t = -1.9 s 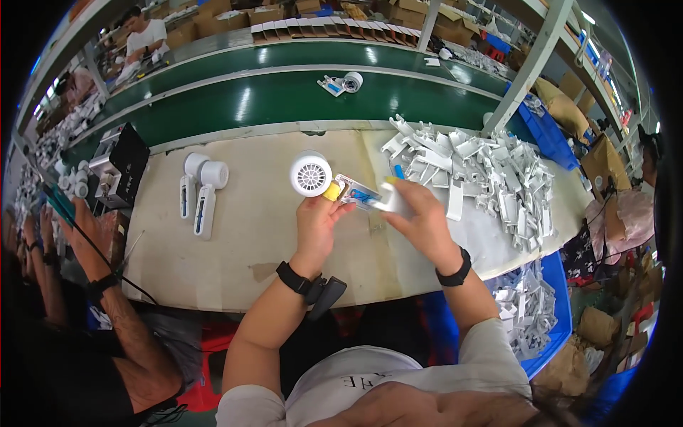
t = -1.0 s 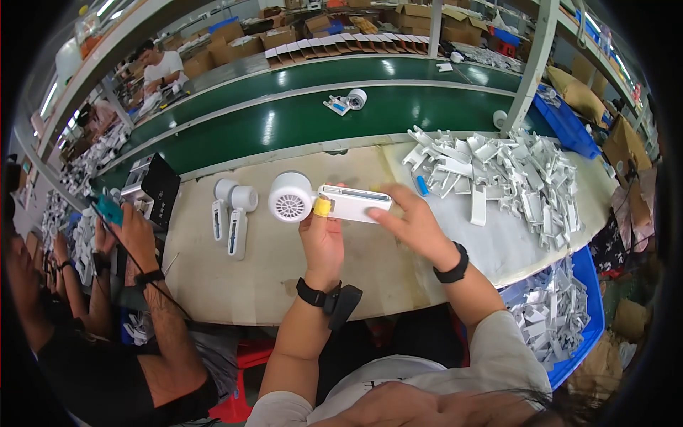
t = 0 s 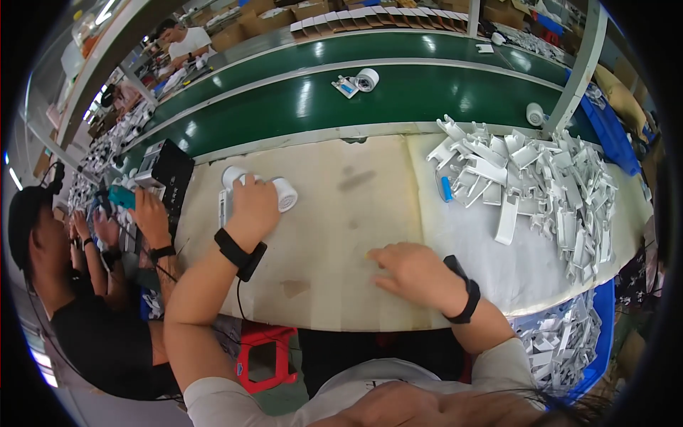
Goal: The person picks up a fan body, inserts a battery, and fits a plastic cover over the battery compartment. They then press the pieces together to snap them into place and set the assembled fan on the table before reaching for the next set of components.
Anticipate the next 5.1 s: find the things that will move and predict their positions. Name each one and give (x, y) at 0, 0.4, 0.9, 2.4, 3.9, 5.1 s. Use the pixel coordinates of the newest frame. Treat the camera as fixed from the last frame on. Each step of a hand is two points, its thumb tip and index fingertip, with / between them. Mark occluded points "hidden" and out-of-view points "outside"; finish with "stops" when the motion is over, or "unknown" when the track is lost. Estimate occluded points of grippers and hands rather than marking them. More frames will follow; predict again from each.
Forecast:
white plastic battery cover: (288, 227) (250, 228) stops
white handheld fan body: (356, 82) (351, 82) (353, 83) (359, 251) (385, 223) (389, 250)
left hand: (278, 197)/(271, 189) (351, 100)/(336, 86) (335, 94)/(339, 88) (360, 229)/(377, 235) (385, 230)/(385, 225) (403, 247)/(401, 243)
right hand: (379, 278)/(374, 254) (374, 309)/(366, 286) (384, 265)/(384, 233) (402, 255)/(398, 188) (430, 211)/(424, 194) (411, 227)/(401, 195)

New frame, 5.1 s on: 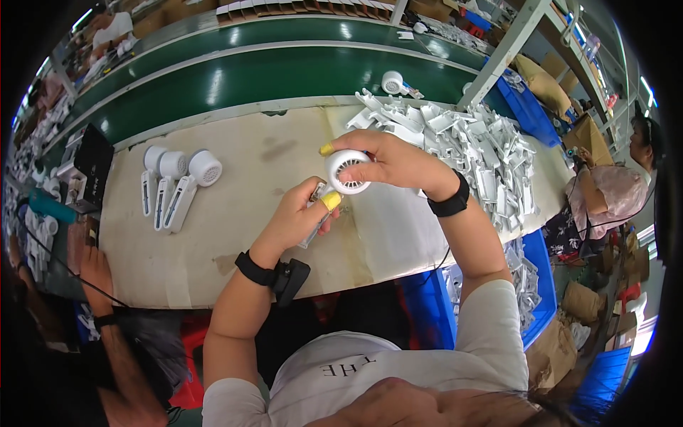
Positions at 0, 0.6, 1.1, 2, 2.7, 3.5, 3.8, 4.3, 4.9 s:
white handheld fan body: (334, 190) (319, 177) (304, 167) (276, 169) (261, 163) (219, 184) (207, 190) stops
white plastic battery cover: hidden (426, 176) (391, 177) (305, 175) (297, 180) (216, 204) (195, 211) stops
white handheld fan body: (399, 85) (399, 85) (399, 85) (399, 85) (399, 85) (399, 85) (375, 67) (398, 118) (324, 167)
left hand: (336, 203)/(333, 201) (322, 184)/(328, 174) (300, 170)/(311, 158) (282, 169)/(282, 151) (265, 162)/(276, 147) (321, 105)/(334, 87) (325, 94)/(330, 71) (325, 154)/(320, 134) (308, 162)/(302, 140)
right hand: (346, 178)/(332, 152) (422, 177)/(438, 174) (395, 201)/(402, 168) (323, 195)/(319, 157) (311, 200)/(325, 201) (324, 254)/(318, 233) (331, 247)/(326, 225) (331, 191)/(339, 142) (358, 175)/(347, 149)

